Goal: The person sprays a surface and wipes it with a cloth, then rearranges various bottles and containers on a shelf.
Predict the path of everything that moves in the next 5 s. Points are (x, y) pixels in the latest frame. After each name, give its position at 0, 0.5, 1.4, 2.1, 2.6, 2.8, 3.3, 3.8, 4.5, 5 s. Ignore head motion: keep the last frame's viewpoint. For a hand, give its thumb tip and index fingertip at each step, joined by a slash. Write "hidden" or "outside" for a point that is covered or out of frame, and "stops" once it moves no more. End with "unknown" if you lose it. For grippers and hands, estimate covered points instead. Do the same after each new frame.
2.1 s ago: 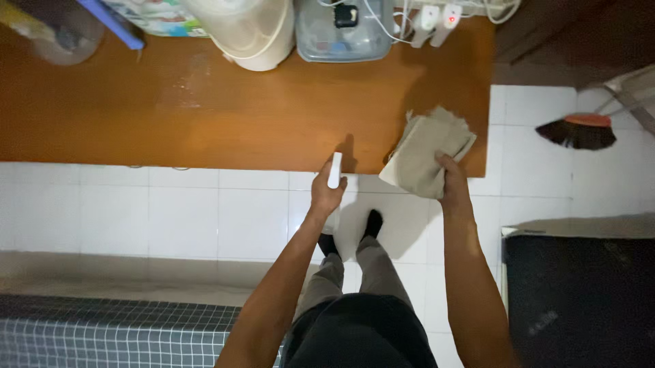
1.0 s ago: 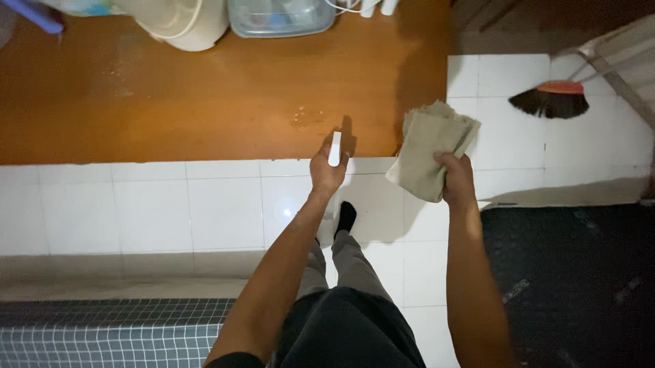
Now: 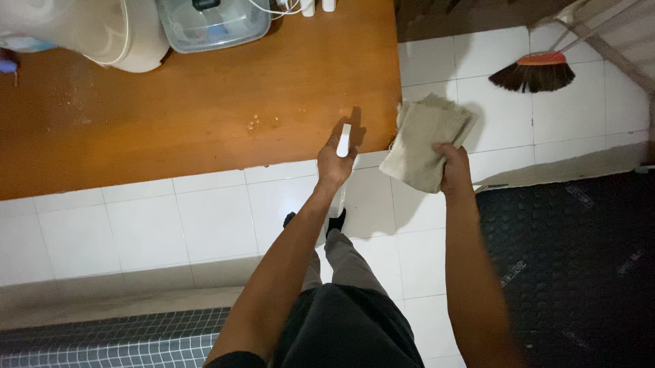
white spray bottle: (341, 158) (350, 125) (293, 175) (241, 186) (226, 195) (214, 199) (197, 214) (230, 205) (334, 175) (321, 167)
beige cloth: (428, 142) (426, 141) (384, 136) (341, 137) (327, 141) (316, 142) (279, 148) (312, 135) (421, 144) (380, 111)
left hand: (355, 147)/(341, 119) (368, 111)/(352, 107) (305, 162)/(293, 159) (247, 166)/(236, 173) (225, 173)/(216, 178) (210, 178)/(200, 182) (195, 195)/(187, 201) (238, 194)/(220, 177) (348, 170)/(335, 163) (337, 156)/(324, 150)
right hand: (437, 147)/(435, 138) (438, 146)/(433, 133) (395, 138)/(390, 129) (351, 137)/(348, 129) (336, 140)/(334, 132) (323, 141)/(320, 133) (286, 147)/(284, 139) (323, 136)/(321, 129) (430, 148)/(424, 137) (403, 112)/(422, 102)

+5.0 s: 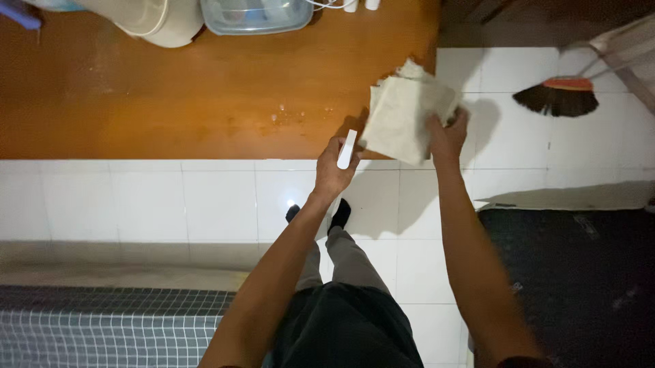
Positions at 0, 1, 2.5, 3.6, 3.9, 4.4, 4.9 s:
white spray bottle: (342, 164) (234, 122) (154, 138) (235, 110) (278, 105) (318, 93) (334, 90)
beige cloth: (407, 113) (361, 107) (244, 118) (310, 66) (364, 63) (405, 56) (419, 30)
left hand: (360, 155)/(347, 147) (251, 103)/(242, 91) (163, 120)/(159, 111) (253, 94)/(246, 86) (298, 88)/(291, 81) (342, 76)/(326, 66) (358, 75)/(346, 74)
right hand: (432, 118)/(451, 110) (341, 106)/(352, 78) (225, 135)/(225, 118) (294, 75)/(286, 51) (345, 71)/(345, 45) (387, 57)/(395, 33) (394, 42)/(402, 15)

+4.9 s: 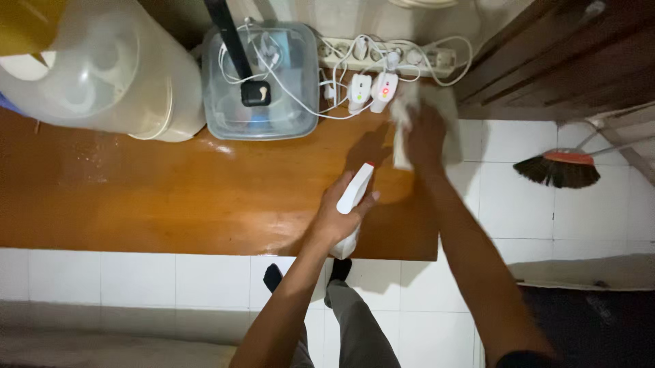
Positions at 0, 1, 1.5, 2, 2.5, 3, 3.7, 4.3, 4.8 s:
white spray bottle: (351, 206) (291, 231) (202, 246) (143, 242) (133, 246) (126, 244) (67, 239) (55, 226) (47, 218)
beige cloth: (426, 127) (409, 206) (292, 200) (298, 191) (300, 196) (291, 193) (257, 196) (228, 176) (165, 187)
left hand: (376, 195)/(362, 189) (310, 220)/(302, 211) (215, 231)/(207, 223) (144, 217)/(139, 226) (133, 221)/(130, 228) (131, 225)/(124, 207) (79, 223)/(74, 212) (66, 208)/(62, 199) (58, 197)/(56, 191)
right hand: (402, 135)/(409, 112) (383, 200)/(398, 182) (276, 202)/(280, 182) (282, 193)/(291, 174) (281, 202)/(297, 180) (281, 184)/(293, 171) (240, 191)/(252, 177) (222, 178)/(225, 157) (166, 190)/(161, 170)

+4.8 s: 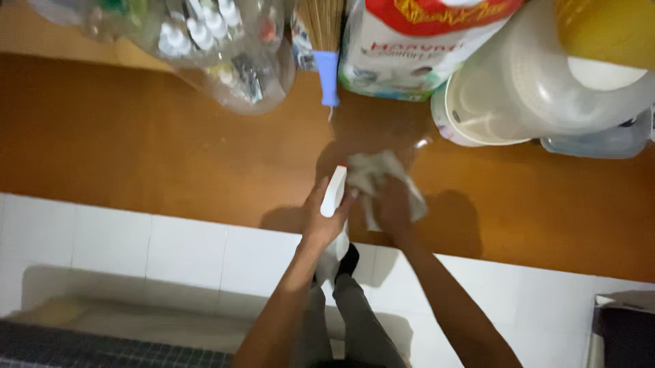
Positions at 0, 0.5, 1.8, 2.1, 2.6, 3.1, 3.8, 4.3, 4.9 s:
white spray bottle: (333, 212) (307, 200) (290, 208) (299, 216) (342, 240) (385, 243) (381, 233) (343, 226) (312, 221)
beige cloth: (385, 188) (386, 176) (410, 170) (375, 215) (430, 224) (508, 230) (477, 209) (455, 200) (364, 191)
left hand: (353, 192)/(339, 184) (329, 183)/(322, 176) (311, 193)/(302, 180) (321, 203)/(314, 192) (366, 228)/(354, 218) (406, 230)/(391, 221) (396, 216)/(377, 191) (360, 211)/(353, 211) (335, 208)/(329, 191)
right hand: (380, 190)/(387, 170) (380, 171)/(386, 149) (390, 164)/(403, 147) (367, 214)/(378, 196) (414, 224)/(420, 208) (520, 227)/(523, 217) (490, 205)/(490, 192) (456, 191)/(468, 181) (349, 198)/(346, 181)

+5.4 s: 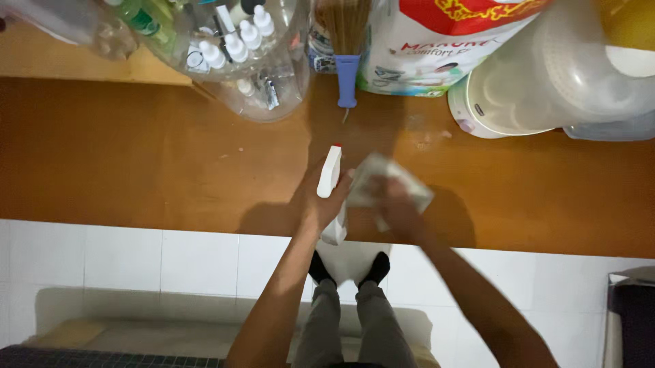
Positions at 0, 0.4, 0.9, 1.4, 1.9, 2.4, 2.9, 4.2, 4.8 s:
white spray bottle: (331, 190) (356, 184) (403, 197) (465, 208) (492, 216) (538, 224) (579, 226) (385, 239) (331, 249)
beige cloth: (389, 189) (407, 199) (442, 135) (613, 184) (642, 226) (572, 215) (521, 183) (417, 194) (454, 201)
left hand: (350, 177)/(339, 163) (379, 168)/(368, 156) (430, 180)/(416, 165) (494, 197)/(476, 191) (522, 208)/(508, 190) (570, 220)/(553, 211) (614, 226)/(596, 211) (409, 228)/(398, 214) (350, 240)/(341, 240)
right hand: (380, 183)/(378, 171) (412, 176)/(415, 157) (427, 144)/(437, 120) (596, 171)/(620, 162) (632, 219)/outside (578, 224)/(592, 210) (627, 206)/(648, 193) (400, 196)/(406, 182) (440, 198)/(455, 181)

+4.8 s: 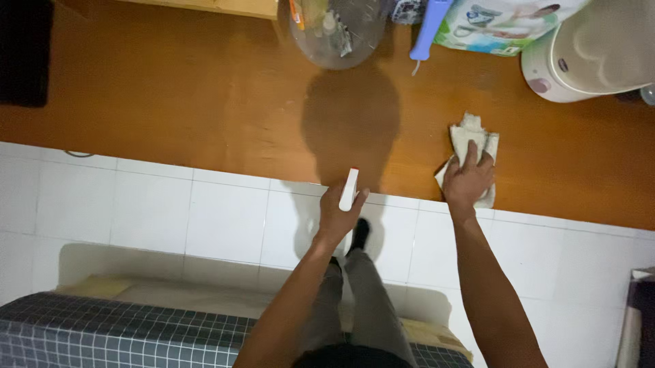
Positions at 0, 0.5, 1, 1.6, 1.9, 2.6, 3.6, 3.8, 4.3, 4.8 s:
white spray bottle: (346, 200) (325, 215) (283, 213) (248, 220) (227, 225) (159, 227) (136, 198) (150, 196) (194, 184) (222, 179)
beige cloth: (470, 162) (469, 161) (396, 163) (364, 162) (325, 164) (285, 168) (225, 166) (231, 162) (290, 153) (372, 152)
left hand: (366, 191)/(356, 191) (342, 202)/(330, 203) (294, 191)/(287, 193) (255, 196)/(249, 199) (234, 201)/(222, 198) (158, 203)/(146, 199) (140, 176)/(136, 173) (155, 172)/(155, 177) (211, 160)/(206, 168) (240, 161)/(240, 152)
right hand: (455, 159)/(473, 140) (453, 157)/(471, 142) (383, 165)/(392, 143) (350, 165)/(357, 142) (310, 167)/(316, 144) (274, 173)/(276, 150) (217, 165)/(219, 145) (223, 158)/(229, 138) (285, 147)/(298, 132) (361, 144)/(390, 134)

